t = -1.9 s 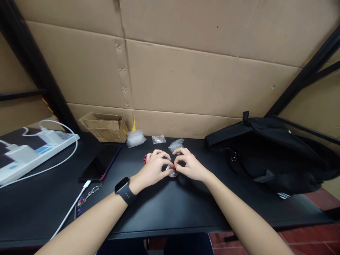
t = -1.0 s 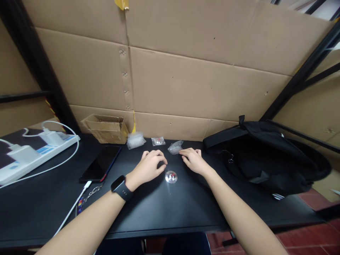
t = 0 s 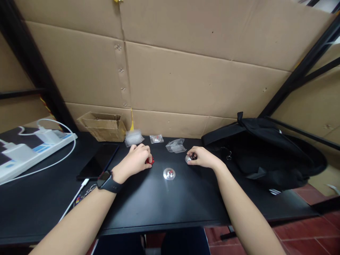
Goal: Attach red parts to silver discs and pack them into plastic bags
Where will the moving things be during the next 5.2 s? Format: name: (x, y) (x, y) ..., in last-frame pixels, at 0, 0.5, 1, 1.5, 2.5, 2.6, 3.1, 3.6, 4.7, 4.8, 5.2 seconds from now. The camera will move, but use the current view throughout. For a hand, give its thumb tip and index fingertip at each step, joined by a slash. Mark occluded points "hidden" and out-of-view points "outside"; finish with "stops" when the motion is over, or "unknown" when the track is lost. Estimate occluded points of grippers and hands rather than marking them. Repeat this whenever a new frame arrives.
silver disc: (169, 174) (169, 174) (169, 174) (169, 174) (169, 174) (169, 174) (169, 174) (169, 174) (169, 171) (167, 163) (171, 154)
silver disc: (190, 157) (191, 155) (173, 153) (169, 154) (167, 155) (168, 154) (169, 154) (168, 155) (162, 159) (163, 159) (167, 152)
small red part: hidden (155, 166) (164, 154) (163, 154) (162, 156) (163, 155) (165, 155) (166, 156) (159, 154) (161, 156) (163, 151)
left hand: (151, 164)/(150, 165) (153, 166)/(153, 166) (163, 154)/(162, 156) (164, 154)/(163, 150) (163, 156)/(164, 151) (164, 156)/(165, 152) (164, 155)/(166, 151) (164, 155)/(165, 151) (161, 156)/(160, 158) (161, 156)/(161, 158) (165, 152)/(164, 152)
right hand: (189, 163)/(188, 157) (189, 161)/(186, 153) (173, 162)/(171, 147) (167, 165)/(171, 147) (166, 166)/(172, 155) (167, 166)/(173, 155) (167, 164)/(172, 155) (171, 156)/(169, 159) (172, 168)/(174, 170) (171, 163)/(172, 164) (172, 153)/(172, 154)

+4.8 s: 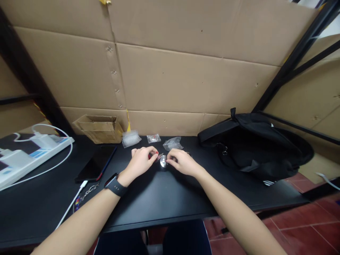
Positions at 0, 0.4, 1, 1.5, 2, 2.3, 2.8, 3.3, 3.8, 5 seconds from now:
silver disc: (164, 161) (167, 152) (165, 154) (186, 148) (179, 157) (176, 158) (175, 153) (168, 170) (175, 164) (167, 163)
silver disc: (160, 157) (163, 150) (163, 153) (185, 146) hidden hidden hidden hidden hidden hidden
clear plastic bag: (172, 143) (172, 143) (172, 143) (172, 143) (172, 143) (172, 143) (172, 143) (161, 155) (164, 159) (163, 160)
left hand: (158, 155)/(158, 157) (161, 151)/(160, 151) (163, 154)/(164, 154) (148, 154)/(158, 150) (156, 157)/(162, 155) (156, 156)/(161, 154) (156, 157)/(161, 154) (153, 160)/(166, 159) (161, 173)/(172, 170) (159, 177)/(170, 174)
right hand: (168, 161)/(169, 162) (168, 151)/(168, 152) (164, 158)/(163, 148) (183, 153)/(181, 141) (177, 163)/(177, 157) (174, 164)/(175, 158) (173, 157)/(173, 153) (169, 182)/(164, 169) (177, 171)/(173, 159) (170, 165)/(167, 156)

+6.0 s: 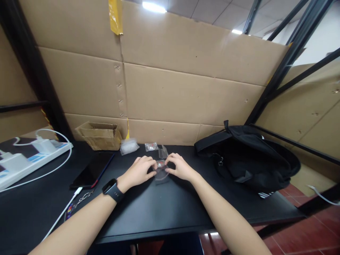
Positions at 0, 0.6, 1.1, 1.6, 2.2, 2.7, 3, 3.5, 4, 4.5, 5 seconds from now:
silver disc: (160, 165) (161, 165) (160, 168) (159, 164) (159, 162) (157, 161) (151, 155) (154, 160) (165, 153) (157, 145) (157, 146)
clear plastic bag: (161, 171) (161, 165) (160, 167) (159, 164) (159, 162) (157, 161) (151, 156) (154, 160) (165, 153) (157, 145) (156, 146)
clear plastic bag: (163, 152) (163, 152) (163, 152) (163, 152) (163, 152) (163, 152) (170, 150) (187, 150) stops
left hand: (155, 172)/(155, 170) (154, 169)/(153, 175) (150, 174)/(156, 167) (154, 161)/(155, 162) (154, 162)/(156, 160) (152, 161)/(152, 161) (145, 156)/(145, 157) (154, 160)/(153, 161) (147, 158)/(148, 156) (141, 156)/(142, 156) (140, 160)/(143, 159)
right hand: (167, 171)/(166, 166) (167, 163)/(170, 168) (166, 170)/(160, 166) (161, 167)/(162, 167) (164, 164)/(165, 164) (161, 165)/(161, 164) (162, 164)/(165, 156) (158, 168)/(156, 153) (167, 158)/(166, 151) (162, 148)/(160, 144) (163, 148)/(161, 145)

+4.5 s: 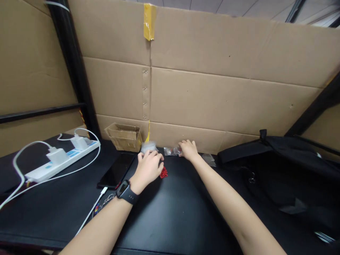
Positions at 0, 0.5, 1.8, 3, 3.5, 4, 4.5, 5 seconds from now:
silver disc: hidden hidden (206, 176) (185, 167) (182, 167) stops
small red part: hidden hidden (166, 174) (176, 167) (177, 166) (177, 165) (180, 168) hidden
left hand: (162, 162)/(163, 162) (160, 165)/(163, 164) (165, 176)/(165, 175) (176, 168)/(176, 167) (177, 165)/(178, 166) (176, 166)/(178, 166) (177, 167)/(177, 167) (179, 169)/(182, 164)
right hand: (181, 154)/(179, 149) (183, 154)/(180, 151) (207, 184)/(201, 171) (186, 174)/(185, 158) (179, 176)/(182, 159) (178, 177)/(180, 160) (183, 167)/(181, 170) (183, 171)/(182, 175)

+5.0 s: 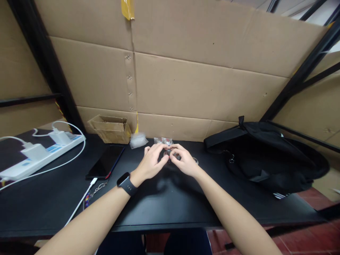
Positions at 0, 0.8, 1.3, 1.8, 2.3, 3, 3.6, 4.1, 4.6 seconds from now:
silver disc: (168, 154) (167, 171) (166, 171) (166, 171) (166, 171) (166, 171) (166, 171) (166, 171) (165, 162)
silver disc: hidden hidden (192, 160) (185, 147) (167, 152) (168, 152) (165, 155) (164, 159) (163, 153)
small red part: hidden hidden (168, 169) (168, 169) (168, 169) (168, 169) (168, 169) (168, 165) (169, 161)
small red part: hidden hidden (156, 157) (159, 157) (164, 152) (166, 153) (169, 157) (164, 153) (160, 150)
left hand: (167, 155)/(170, 151) (169, 167)/(169, 166) (157, 161)/(153, 163) (158, 156)/(158, 160) (165, 153)/(166, 153) (166, 152)/(166, 153) (168, 155)/(169, 152) (165, 157)/(167, 159) (160, 152)/(161, 153)
right hand: (171, 157)/(170, 160) (185, 161)/(185, 156) (193, 166)/(188, 158) (183, 153)/(183, 145) (166, 161)/(168, 146) (170, 152)/(168, 157) (171, 154)/(170, 157) (168, 166)/(169, 163) (168, 161)/(169, 162)

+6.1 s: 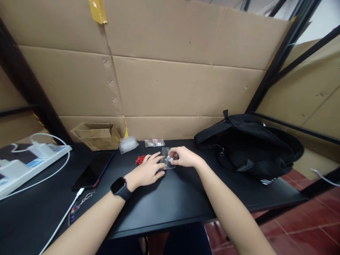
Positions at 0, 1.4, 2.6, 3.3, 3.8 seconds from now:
silver disc: (172, 157) (166, 160) (163, 160) (163, 161) (161, 162)
left hand: (163, 172)/(167, 169) (164, 177)/(171, 172) (157, 157)/(156, 155) (158, 162)/(158, 162) (158, 160)/(157, 162)
right hand: (173, 164)/(169, 157) (170, 167)/(169, 159) (169, 158)/(170, 158) (167, 162)/(165, 161) (164, 166)/(162, 161)

